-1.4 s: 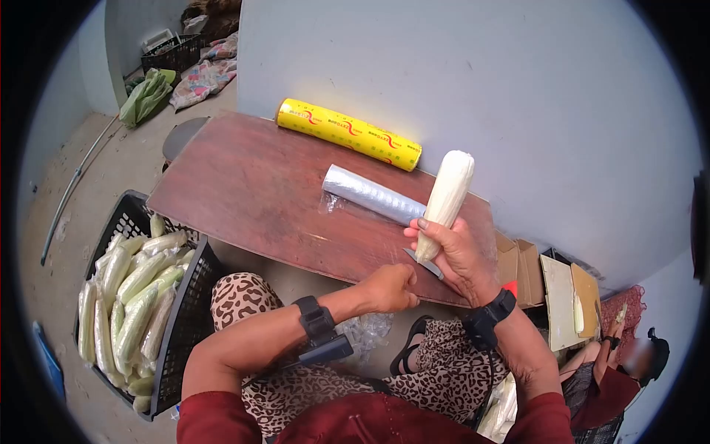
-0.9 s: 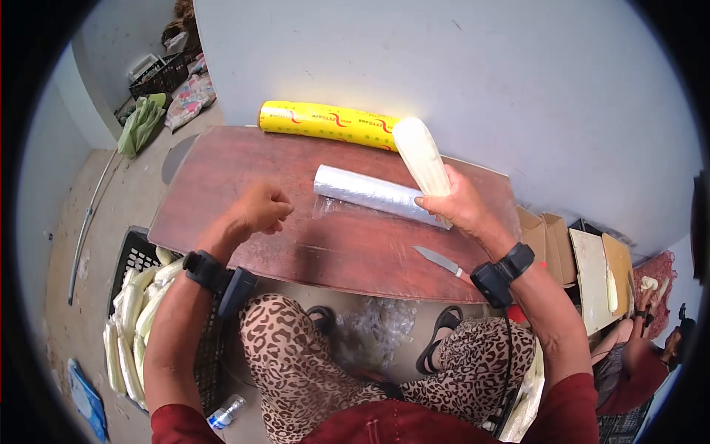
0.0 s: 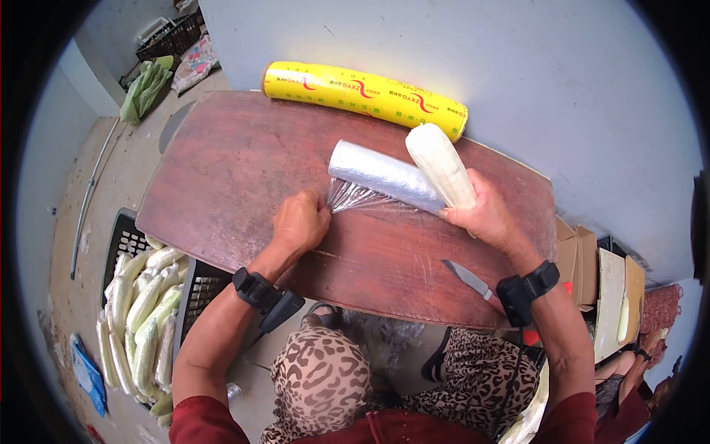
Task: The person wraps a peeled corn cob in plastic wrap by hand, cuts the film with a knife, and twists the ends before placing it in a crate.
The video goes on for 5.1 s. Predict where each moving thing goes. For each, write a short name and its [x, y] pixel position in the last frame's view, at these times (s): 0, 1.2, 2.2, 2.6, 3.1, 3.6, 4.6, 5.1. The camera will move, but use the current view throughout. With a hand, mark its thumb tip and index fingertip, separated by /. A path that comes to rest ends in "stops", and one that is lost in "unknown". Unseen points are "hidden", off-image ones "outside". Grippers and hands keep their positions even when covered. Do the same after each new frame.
peeled corn cob: [444, 172] [415, 191] [423, 172] [410, 201] [410, 201] [409, 195] [386, 229] [380, 239]
clear plastic wrap roll: [402, 181] [418, 174] [418, 174] [418, 174] [418, 174] [418, 174] [398, 192] [390, 201]
left hand: [322, 209]/[315, 212] [320, 211]/[327, 207] [321, 209]/[328, 206] [320, 211]/[326, 207] [319, 216]/[325, 213] [318, 217]/[325, 215] [291, 218]/[297, 214] [308, 251]/[300, 220]
right hand: [441, 213]/[450, 185] [419, 232]/[429, 200] [423, 211]/[424, 183] [422, 226]/[421, 187] [422, 225]/[418, 190] [420, 218]/[421, 182] [388, 249]/[392, 225] [383, 263]/[381, 233]

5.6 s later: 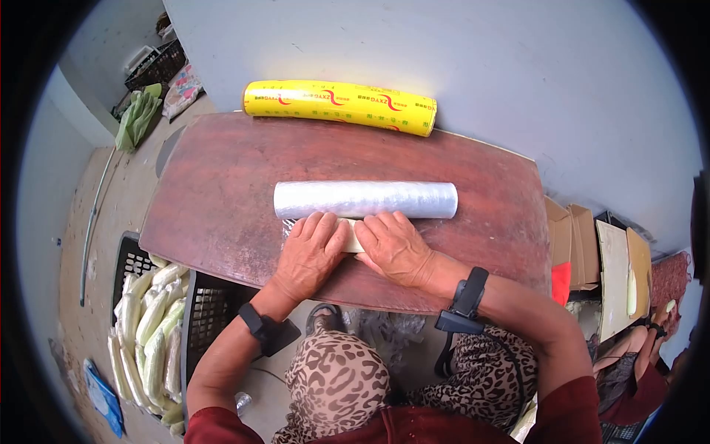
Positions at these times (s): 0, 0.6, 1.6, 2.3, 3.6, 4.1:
peeled corn cob: [352, 235] [370, 240] [374, 224] [374, 225] [371, 232] [371, 226]
clear plastic wrap roll: [366, 200] [364, 196] [377, 189] stops
small knife: [454, 267] [454, 267] [466, 268] [475, 281] stops
left hand: [340, 256]/[346, 223] [336, 253]/[346, 223] [344, 231]/[347, 205] [344, 232]/[347, 205] [353, 262]/[350, 210] [339, 239]/[349, 213]
right hand: [365, 259]/[360, 231] [400, 215]/[399, 180] [458, 277]/[461, 261] [450, 257]/[452, 255] [445, 249]/[448, 251] [450, 230]/[451, 232]

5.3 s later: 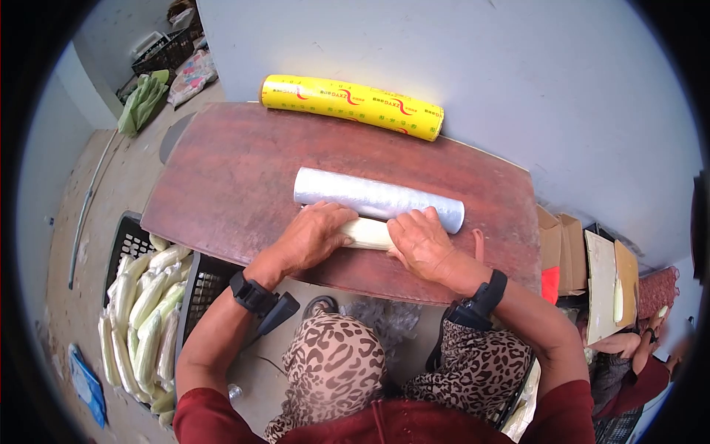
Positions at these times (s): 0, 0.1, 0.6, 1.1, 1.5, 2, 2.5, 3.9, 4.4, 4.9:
peeled corn cob: [377, 235] [375, 234] [374, 233] [382, 234] [385, 232] [383, 223] stops
clear plastic wrap roll: [379, 199] [380, 198] [380, 198] [380, 198] [380, 194] [384, 174] [389, 162] stops
left hand: [345, 241]/[356, 219] [345, 238]/[353, 216] [296, 184]/[294, 175] [372, 262]/[383, 226] [381, 256]/[383, 222] [388, 250]/[382, 211] [389, 247]/[379, 214] [382, 241]/[401, 208] [385, 240]/[391, 209] [379, 240]/[385, 210]
right hand: [393, 252]/[395, 233] [393, 251]/[395, 233] [394, 248]/[395, 231] [395, 244]/[393, 229] [402, 215]/[392, 195] [403, 196]/[400, 157] [406, 215]/[416, 207] [422, 216]/[425, 217] [454, 205]/[461, 202] [392, 248]/[393, 214]

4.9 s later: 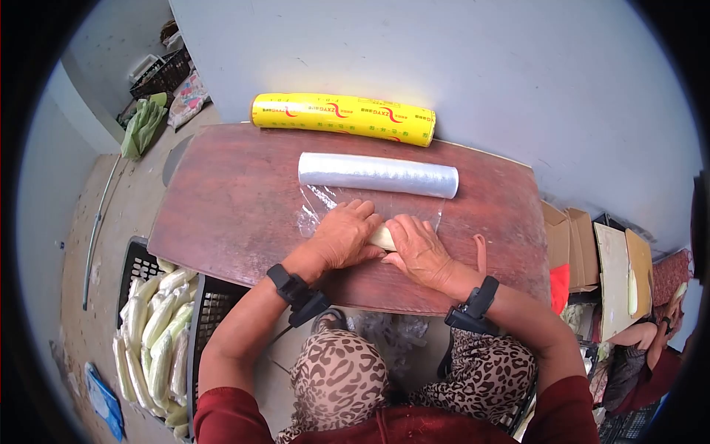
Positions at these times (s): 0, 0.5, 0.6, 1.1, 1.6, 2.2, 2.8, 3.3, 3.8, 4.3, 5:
clear plastic wrap roll: [379, 174] [377, 180] [378, 186] [372, 196] [371, 203] [370, 205] [369, 180] [369, 182] [369, 194] stops
left hand: [375, 254]/[380, 223] [340, 255]/[336, 221] [327, 252]/[321, 229] [337, 243]/[338, 222] [355, 263]/[347, 234] [353, 266]/[346, 238] [349, 266]/[344, 231] [348, 260]/[340, 227] [321, 263]/[313, 233] [364, 266]/[370, 232] [375, 266]/[367, 232]
right hand: [389, 261]/[388, 227] [390, 253]/[386, 224] [392, 254]/[386, 224] [390, 251]/[385, 223] [392, 256]/[386, 233] [384, 220]/[382, 194] [391, 168]/[395, 149] [376, 255]/[378, 222] [384, 263]/[395, 237] [385, 264]/[394, 238] [388, 215]/[379, 176]

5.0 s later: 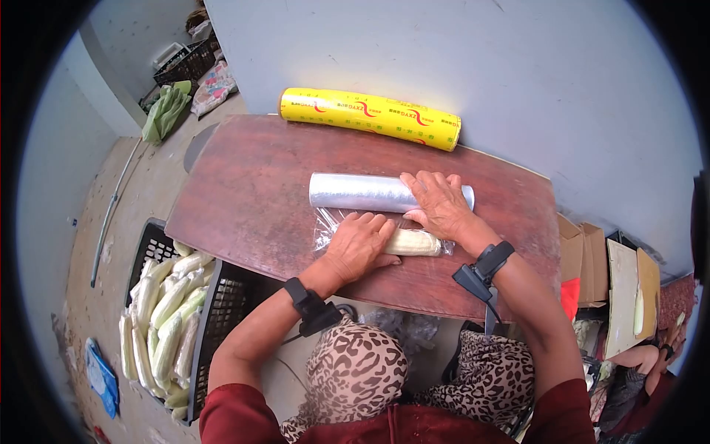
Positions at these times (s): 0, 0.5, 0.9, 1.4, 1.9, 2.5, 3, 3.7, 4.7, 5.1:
small knife: [491, 297] [491, 297] [491, 297] [491, 297] [491, 297] [491, 297] [491, 297] [496, 298] [383, 241] [365, 205]
right hand: [410, 215]/[405, 176] [423, 188]/[434, 164] [461, 204]/[458, 200] [455, 254]/[452, 239] [463, 256]/[463, 256] [465, 278]/[468, 280] [451, 257]/[450, 251] [500, 289]/[498, 284] [420, 235]/[417, 223] [404, 216]/[398, 204]

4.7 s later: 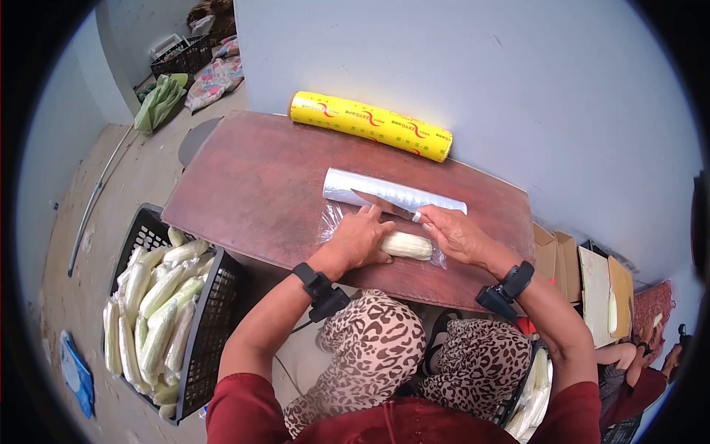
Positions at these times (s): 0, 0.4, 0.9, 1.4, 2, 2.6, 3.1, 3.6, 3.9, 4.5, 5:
small knife: [414, 216] [391, 196] [383, 208] [381, 208] [378, 204] [435, 224] [523, 262] [464, 229] [432, 223] [424, 226] [407, 221]
left hand: [385, 259]/[389, 228] [385, 260]/[388, 225] [353, 252]/[352, 217] [322, 229]/[323, 211] [329, 235]/[329, 211] [334, 242]/[330, 212] [325, 240]/[321, 211] [388, 258]/[397, 222] [389, 257]/[396, 222] [394, 257]/[397, 220] [391, 255]/[393, 228]
right hand: [425, 226]/[422, 216] [406, 212]/[402, 202] [400, 225]/[393, 214] [397, 223]/[389, 215] [395, 221]/[387, 212] [448, 237]/[438, 228] [530, 272]/[522, 262] [472, 237]/[470, 226] [441, 232]/[440, 227] [434, 235]/[432, 225] [408, 258]/[408, 234]

